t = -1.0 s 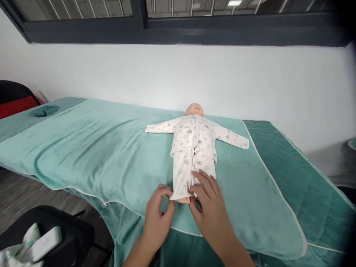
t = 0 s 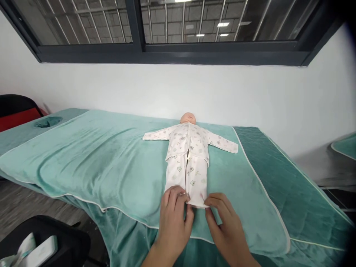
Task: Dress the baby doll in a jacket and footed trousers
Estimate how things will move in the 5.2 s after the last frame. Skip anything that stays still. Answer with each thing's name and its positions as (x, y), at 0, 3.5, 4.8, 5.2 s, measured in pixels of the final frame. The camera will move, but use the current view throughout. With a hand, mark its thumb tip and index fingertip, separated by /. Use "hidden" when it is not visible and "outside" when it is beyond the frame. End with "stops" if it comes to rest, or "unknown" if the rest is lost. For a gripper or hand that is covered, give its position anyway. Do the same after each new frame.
white garment with teal prints: (18, 254) (245, 178) (247, 164) (247, 164)
left hand: (186, 206)/(192, 202) (179, 164)/(184, 159) (184, 121)/(189, 120) (184, 121)/(189, 121)
right hand: (209, 208)/(203, 205) (242, 168)/(249, 160) (190, 124)/(188, 121) (189, 125)/(187, 122)

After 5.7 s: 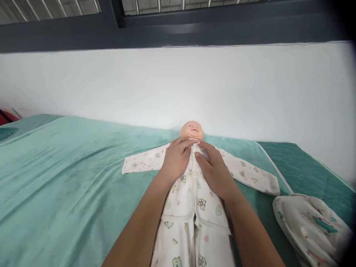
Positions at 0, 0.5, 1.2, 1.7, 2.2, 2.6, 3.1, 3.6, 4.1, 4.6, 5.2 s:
white patterned baby jacket: (193, 178) (195, 187) (193, 185) (194, 186) (193, 187) (193, 186) (195, 186) (195, 189) stops
left hand: (189, 146)/(201, 142) (192, 158)/(200, 153) (191, 160)/(198, 153) (191, 161)/(198, 153) (192, 162)/(198, 153) (190, 163)/(200, 155) (191, 164)/(197, 163) (196, 178)/(195, 181) (195, 178)/(193, 182) (196, 177)/(193, 182) (199, 181)/(201, 175)
right hand: (199, 153)/(196, 144) (205, 164)/(200, 159) (205, 166)/(198, 158) (200, 169)/(194, 158) (204, 169)/(198, 158) (204, 168)/(197, 161) (207, 168)/(205, 171) (199, 178)/(198, 180) (198, 183)/(197, 181) (196, 180)/(197, 180) (195, 176)/(201, 176)

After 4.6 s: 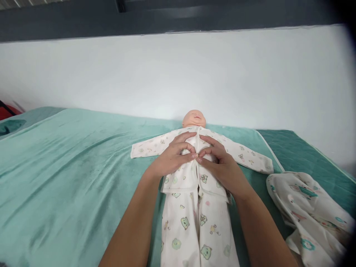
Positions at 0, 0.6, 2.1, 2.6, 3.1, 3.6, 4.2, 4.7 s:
white patterned baby jacket: (197, 161) (198, 160) (196, 151) (195, 155) (195, 157) (195, 158) (167, 165) (173, 163)
baby doll: (197, 171) (197, 171) (197, 171) (197, 171) (197, 171) (193, 168) (193, 166) (205, 167)
left hand: (199, 154)/(196, 159) (201, 158)/(203, 153) (156, 137)/(157, 139) (171, 140)/(178, 132) (161, 140)/(168, 136) (164, 146)/(167, 138) (155, 142)/(161, 138) (150, 145)/(159, 138)
right hand: (199, 158)/(200, 158) (197, 155)/(203, 154) (235, 139)/(235, 139) (214, 140)/(208, 135) (221, 138)/(219, 137) (164, 142)/(163, 139) (162, 145)/(165, 138) (180, 134)/(183, 132)

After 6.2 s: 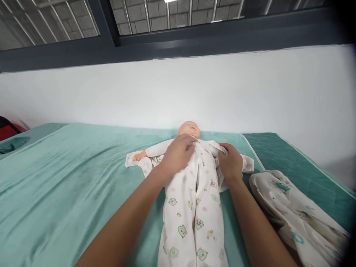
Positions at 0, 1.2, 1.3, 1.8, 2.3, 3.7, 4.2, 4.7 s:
white patterned baby jacket: (214, 156) (218, 170) (217, 170) (215, 168) (214, 166) (187, 169) stops
white patterned baby trousers: (194, 204) (194, 204) (194, 204) (194, 204) (194, 204) (180, 225) (183, 228) (183, 232)
baby doll: (192, 169) (187, 169) (186, 168) (181, 167) (177, 169) (182, 166) stops
left hand: (192, 146)/(198, 143) (214, 153)/(215, 152) (213, 153)/(215, 151) (206, 144)/(210, 141) (200, 142)/(206, 140) (171, 161)/(171, 163) (169, 164)/(170, 164) (157, 173)/(158, 171)
right hand: (223, 152)/(220, 144) (224, 148)/(222, 148) (225, 148)/(222, 148) (231, 148)/(228, 146) (232, 149)/(230, 145) (181, 166)/(186, 152) (185, 165)/(196, 170) unknown

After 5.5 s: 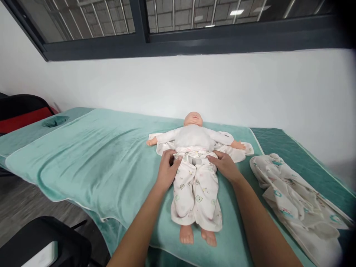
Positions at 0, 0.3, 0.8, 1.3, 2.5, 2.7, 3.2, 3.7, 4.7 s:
white patterned baby trousers: (196, 189) (196, 181) (196, 183) (194, 182) (194, 183) (194, 184) (192, 184) (192, 187) (187, 202)
left hand: (180, 158)/(179, 154) (183, 149)/(181, 144) (183, 155)/(180, 156) (183, 161)/(181, 161) (184, 177)/(181, 173) (184, 174)/(180, 172) (183, 174)/(180, 170) (187, 196)/(181, 184) (178, 211)/(173, 212)
right hand: (208, 156)/(213, 162) (210, 154)/(208, 152) (207, 159)/(214, 160) (208, 160)/(218, 166) (208, 163)/(209, 166) (208, 170)/(211, 175) (198, 190)/(205, 182) (201, 188)/(205, 188) (203, 216)/(203, 204)

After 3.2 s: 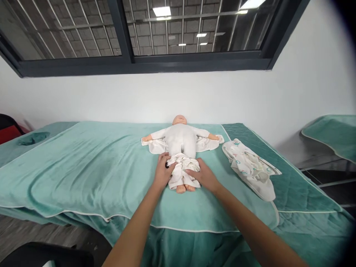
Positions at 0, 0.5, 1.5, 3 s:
white patterned baby trousers: (183, 171) (183, 173) (182, 185) (189, 189)
left hand: (175, 163)/(173, 160) (180, 177)/(175, 170) (175, 187)/(171, 188) (160, 128)/(139, 131)
right hand: (187, 170)/(192, 165) (189, 167)/(192, 168) (192, 185)/(192, 178) (223, 85)/(222, 106)

